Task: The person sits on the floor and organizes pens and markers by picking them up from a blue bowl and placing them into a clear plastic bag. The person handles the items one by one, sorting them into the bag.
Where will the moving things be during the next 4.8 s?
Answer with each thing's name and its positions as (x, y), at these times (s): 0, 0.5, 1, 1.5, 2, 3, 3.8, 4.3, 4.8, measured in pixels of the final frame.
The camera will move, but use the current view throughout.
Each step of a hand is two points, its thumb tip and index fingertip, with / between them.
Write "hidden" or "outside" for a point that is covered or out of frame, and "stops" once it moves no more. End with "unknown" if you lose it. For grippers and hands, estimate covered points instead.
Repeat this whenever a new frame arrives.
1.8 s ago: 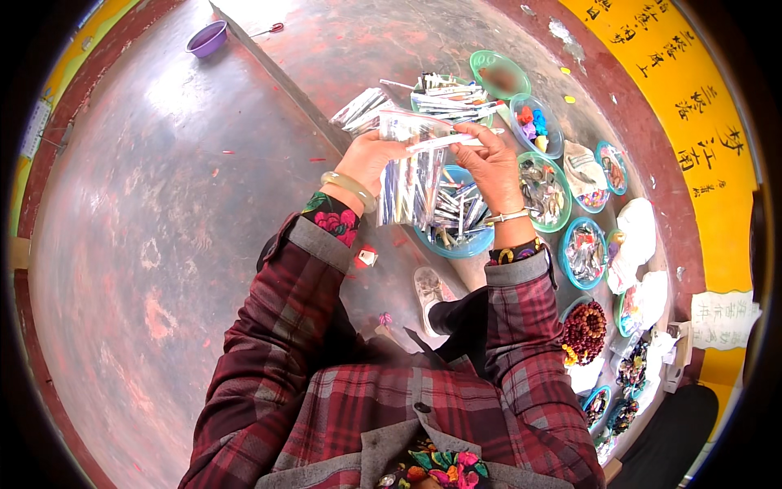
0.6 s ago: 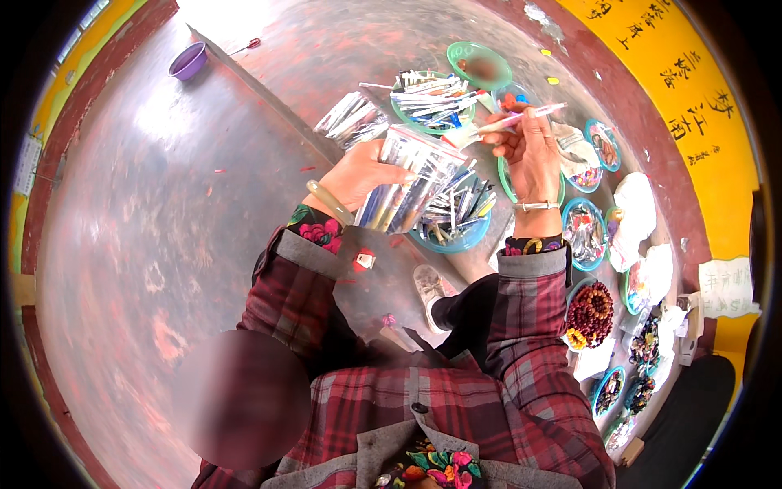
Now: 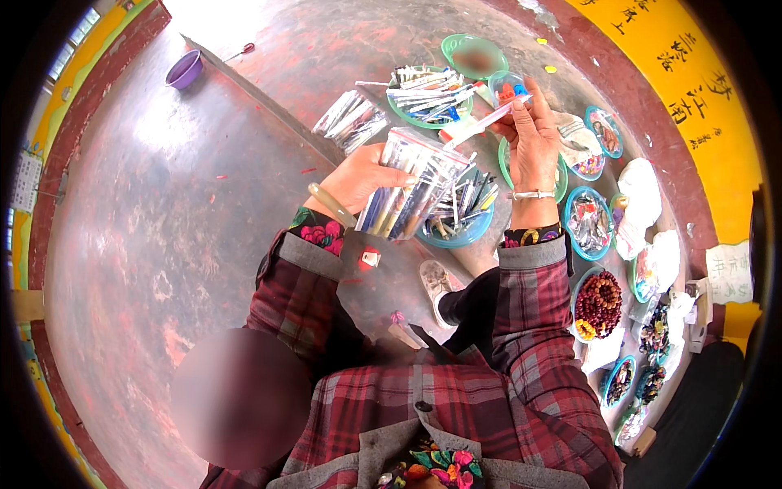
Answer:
clear zip bag of pens: (412, 185) (411, 186) (409, 181) (405, 179) (407, 155) (412, 154) (382, 140) (381, 145) (381, 153)
pink and white pen: (489, 120) (465, 130) (429, 169) hidden hidden hidden hidden hidden hidden
left hand: (412, 177)/(422, 160) (413, 176)/(424, 161) (414, 168)/(425, 154) (410, 166)/(420, 151) (398, 145)/(405, 123) (407, 160)/(415, 137) (381, 132)/(384, 118) (375, 134)/(383, 119) (381, 136)/(384, 121)
right hand: (514, 102)/(525, 81) (483, 112)/(485, 97) (451, 132)/(448, 130) (443, 131)/(437, 143) (425, 164)/(413, 130) (422, 174)/(414, 140) (421, 213)/(417, 212) (424, 180)/(419, 176) (496, 111)/(489, 105)

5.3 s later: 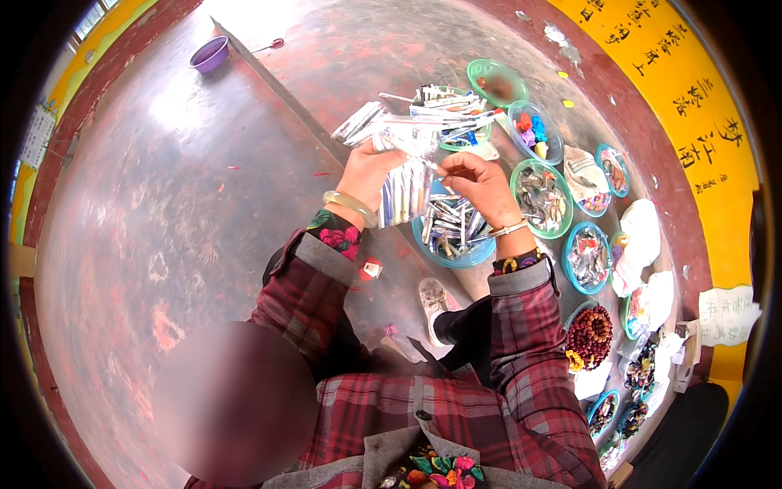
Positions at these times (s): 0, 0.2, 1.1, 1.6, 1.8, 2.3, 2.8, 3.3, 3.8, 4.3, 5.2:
clear zip bag of pens: (406, 171) (409, 172) (435, 212) (436, 214) (437, 215) (437, 216) (434, 213) (432, 205) (431, 201) (419, 178) (406, 169)
white pen with orange-brown end: (415, 155) (416, 160) (511, 151) (497, 154) (496, 154) (481, 157) (467, 162) (441, 196) hidden hidden hidden
left hand: (405, 152)/(411, 141) (413, 160)/(418, 152) (444, 210)/(451, 200) (444, 211)/(452, 202) (446, 211)/(452, 202) (448, 202)/(455, 200) (443, 183)/(452, 190) (438, 168)/(451, 176) (435, 165)/(447, 174) (417, 141)/(430, 145) (398, 129)/(411, 134)
right hand: (448, 181)/(443, 169) (435, 188)/(428, 180) (507, 140)/(538, 120) (495, 144)/(527, 119) (499, 142)/(527, 119) (489, 147)/(507, 122) (466, 155)/(485, 124) (464, 152)/(449, 152) (466, 154)/(451, 154) (487, 144)/(475, 143) (429, 235)/(427, 236)

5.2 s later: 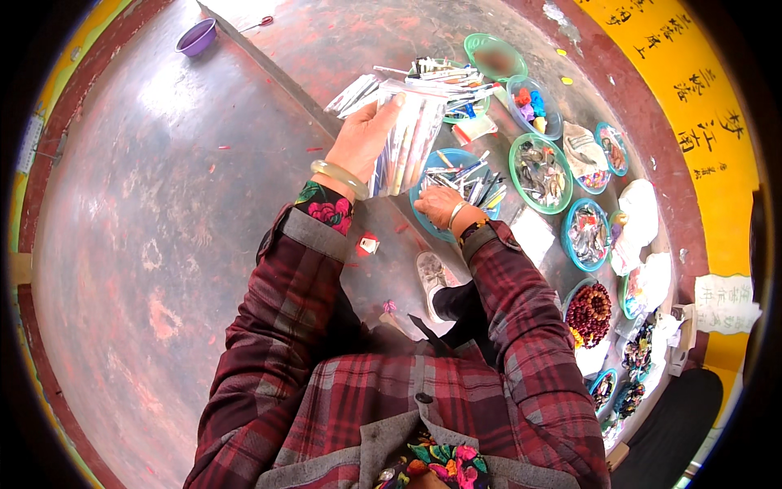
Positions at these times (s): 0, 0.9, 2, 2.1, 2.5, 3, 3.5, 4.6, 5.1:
clear zip bag of pens: (406, 139) (407, 140) (418, 154) (421, 153) (425, 153) (436, 166) (445, 185) stops
white pen: hidden hidden (473, 135) (457, 132) (486, 109) (535, 114) (520, 121) (488, 123) (488, 125)
left hand: (397, 97)/(410, 103) (398, 100)/(411, 105) (411, 110)/(423, 118) (409, 114)/(422, 116) (409, 111)/(425, 111) (433, 137)/(445, 133) (453, 160)/(461, 160) (442, 147)/(454, 149) (443, 146)/(453, 149)
right hand: (428, 209)/(426, 210) (433, 208)/(431, 208) (487, 119)/(478, 108) (474, 122)/(469, 105) (469, 120)/(471, 110) (533, 114)/(559, 91) (538, 108)/(555, 100) (504, 110)/(517, 94) (508, 109)/(522, 97)

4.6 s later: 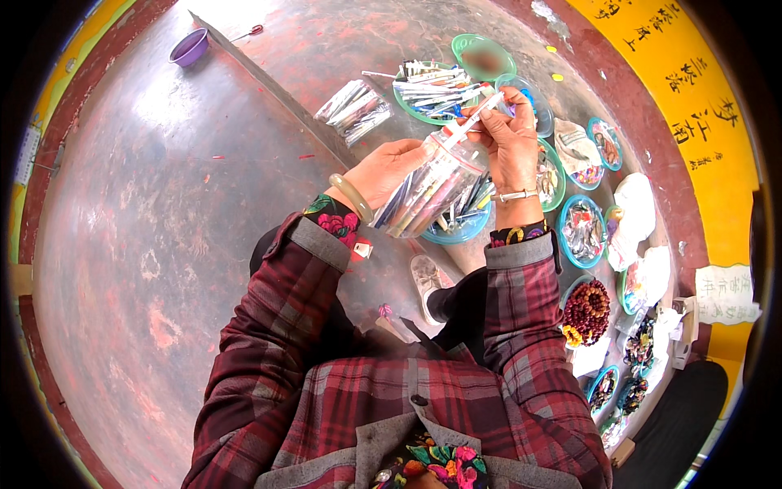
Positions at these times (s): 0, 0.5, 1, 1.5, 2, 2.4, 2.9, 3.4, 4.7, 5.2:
clear zip bag of pens: (429, 186) (426, 182) (426, 184) (425, 186) (422, 176) (413, 174) (421, 151) (435, 130) (394, 127) (397, 132)
white pen: (470, 122) (471, 124) (470, 129) (457, 132) (425, 156) hidden hidden hidden hidden hidden
left hand: (426, 148)/(439, 150) (426, 148)/(437, 151) (427, 146)/(440, 148) (428, 148)/(444, 151) (420, 135)/(433, 139) (413, 129)/(429, 133) (383, 101)/(415, 102) (417, 148)/(426, 109) (389, 124)/(395, 105) (397, 129)/(405, 110)
right hand: (486, 108)/(500, 91) (490, 107)/(505, 94) (490, 108)/(505, 100) (471, 111)/(487, 98) (450, 118)/(443, 117) (436, 124)/(426, 130) (447, 161)/(438, 124) (434, 159)/(433, 125) (430, 202)/(425, 199) (433, 196)/(433, 196)

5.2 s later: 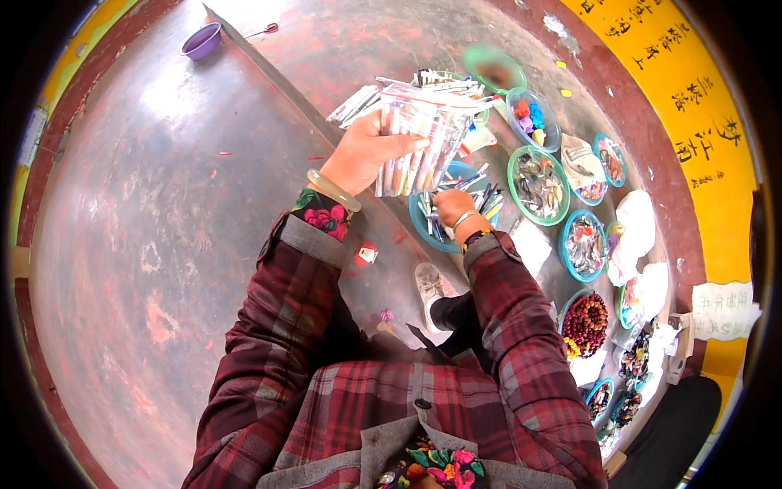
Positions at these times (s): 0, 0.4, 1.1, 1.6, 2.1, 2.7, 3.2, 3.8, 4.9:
clear zip bag of pens: (419, 141) (432, 158) (445, 189) (441, 187) (438, 189) (438, 188) (439, 179) (437, 179) (429, 172)
blue and white pen: (442, 192) (528, 132) (512, 148) (517, 154) (516, 157) (500, 163) (467, 182) hidden hidden
left hand: (420, 138)/(427, 119) (431, 162)/(439, 141) (452, 193)/(459, 180) (447, 190)/(455, 177) (447, 191)/(454, 179) (444, 182)/(453, 171) (444, 165)/(456, 156) (440, 161)/(452, 153) (429, 147)/(439, 141)
right hand: (441, 205)/(441, 205) (563, 132)/(559, 127) (557, 128)/(551, 118) (558, 129)/(550, 119) (555, 131)/(548, 121) (528, 136)/(529, 132) (491, 143)/(493, 138) (509, 133)/(484, 146) (473, 144)/(479, 145)

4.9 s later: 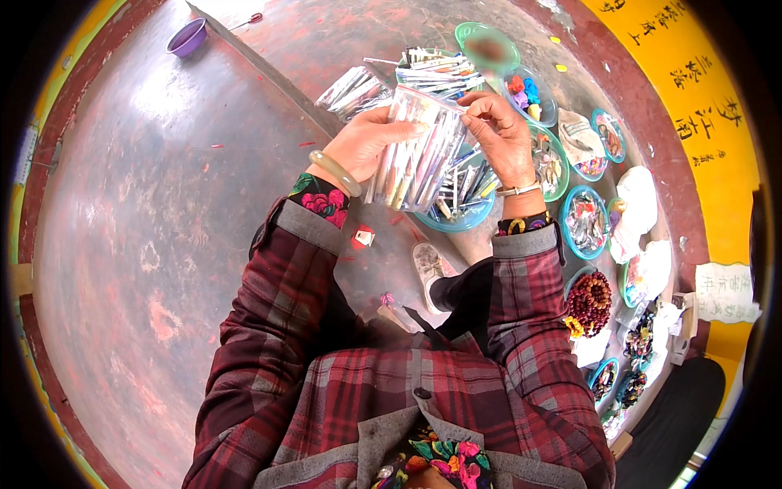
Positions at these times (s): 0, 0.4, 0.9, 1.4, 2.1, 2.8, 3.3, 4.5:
clear zip bag of pens: (417, 149) (421, 138) (422, 135) (410, 118) (404, 125) (425, 156) (424, 163) (419, 157)
white pen with purple end: hidden hidden hidden hidden (463, 140) (514, 110) (489, 117) (441, 156)
left hand: (415, 124)/(427, 117) (421, 125)/(432, 110) (425, 128)/(433, 108) (410, 114)/(412, 96) (408, 116)/(415, 98) (430, 154)/(437, 139) (428, 156)/(435, 144) (427, 138)/(438, 131)
right hand: (462, 119)/(468, 119) (470, 111)/(477, 111) (483, 105)/(488, 101) (432, 187)/(430, 184) (487, 108)/(480, 106) (556, 98)/(557, 86) (517, 95)/(515, 82) (462, 116)/(456, 111)

